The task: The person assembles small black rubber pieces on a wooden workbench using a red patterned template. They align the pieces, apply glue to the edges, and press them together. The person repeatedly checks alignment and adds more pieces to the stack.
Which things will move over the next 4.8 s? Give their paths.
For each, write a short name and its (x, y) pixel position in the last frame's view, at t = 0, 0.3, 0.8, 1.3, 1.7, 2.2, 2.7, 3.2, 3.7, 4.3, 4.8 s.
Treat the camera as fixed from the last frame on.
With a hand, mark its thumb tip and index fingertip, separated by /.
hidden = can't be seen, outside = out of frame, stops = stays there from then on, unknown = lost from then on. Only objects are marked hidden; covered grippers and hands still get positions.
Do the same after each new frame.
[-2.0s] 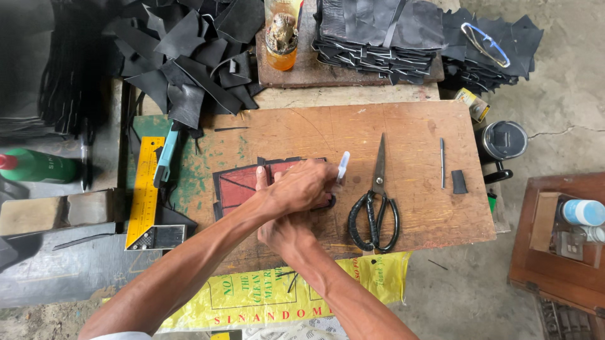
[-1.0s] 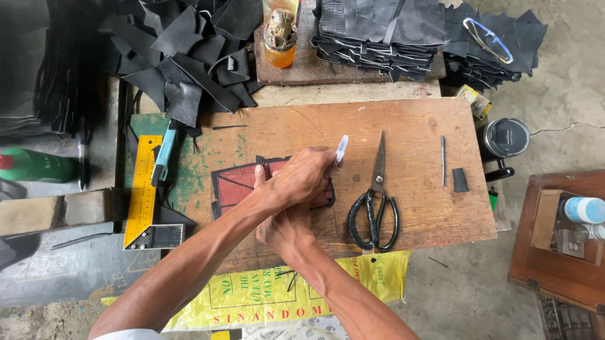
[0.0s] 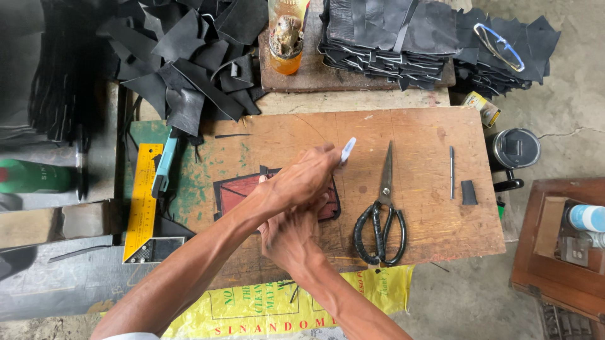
white marking pen: (345, 156) (340, 159) (337, 161) (333, 161) (324, 158) (302, 164) (311, 154) (304, 158) (292, 157) (261, 161) (302, 158)
left hand: (331, 168)/(337, 164) (330, 169)/(336, 163) (331, 169)/(340, 160) (316, 179)/(332, 156) (314, 181)/(319, 161) (296, 181)/(300, 170) (307, 172)/(314, 159) (297, 179)/(302, 165) (294, 177)/(296, 167) (264, 181)/(264, 166) (293, 174)/(296, 164)
right hand: (257, 217)/(266, 181) (258, 220)/(270, 195) (259, 230)/(271, 185) (259, 231)/(271, 192) (257, 230)/(273, 197) (259, 228)/(277, 207) (260, 228)/(273, 204) (259, 228)/(277, 204) (260, 228)/(269, 197) (261, 227)/(264, 185) (262, 226)/(274, 205)

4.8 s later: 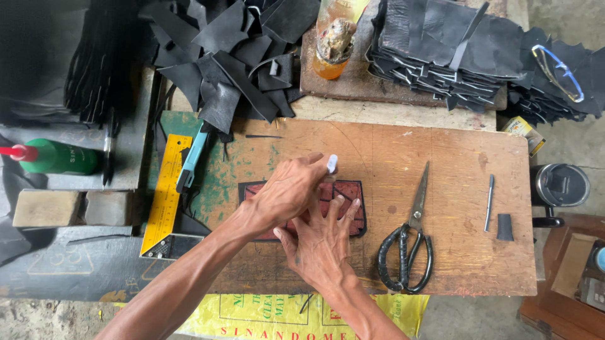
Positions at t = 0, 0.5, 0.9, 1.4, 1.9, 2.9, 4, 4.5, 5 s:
white marking pen: (332, 167) (291, 171) (191, 191) (207, 186) (212, 185) (273, 187) (266, 183) (278, 184) (272, 177)
left hand: (320, 183)/(325, 173) (288, 186)/(290, 178) (213, 191)/(219, 191) (229, 189)/(232, 191) (228, 188)/(231, 177) (273, 192)/(276, 181) (274, 190)/(279, 178) (279, 192)/(285, 178) (280, 188)/(289, 177)
right hand: (279, 232)/(294, 211) (279, 232)/(288, 190) (281, 232)/(287, 191) (281, 232)/(274, 195) (273, 231)/(268, 194) (274, 234)/(278, 197) (273, 234)/(283, 195) stops

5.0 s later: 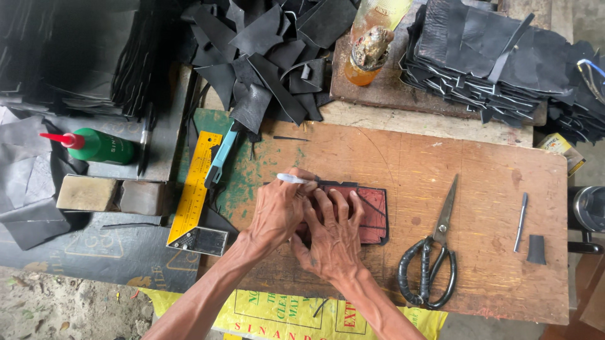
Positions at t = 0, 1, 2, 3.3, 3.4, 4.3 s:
white marking pen: (296, 179) (354, 181) (226, 188) (264, 168) (261, 171) (268, 182)
left hand: (302, 191)/(312, 180) (351, 199)/(353, 186) (241, 183)/(252, 178) (263, 180)/(266, 171) (262, 183)/(266, 179) (268, 200)/(263, 198)
right hand: (294, 239)/(306, 201) (290, 240)/(304, 194) (293, 231)/(290, 192) (288, 223)/(292, 186) (289, 222)/(292, 186) (294, 215)/(294, 182)

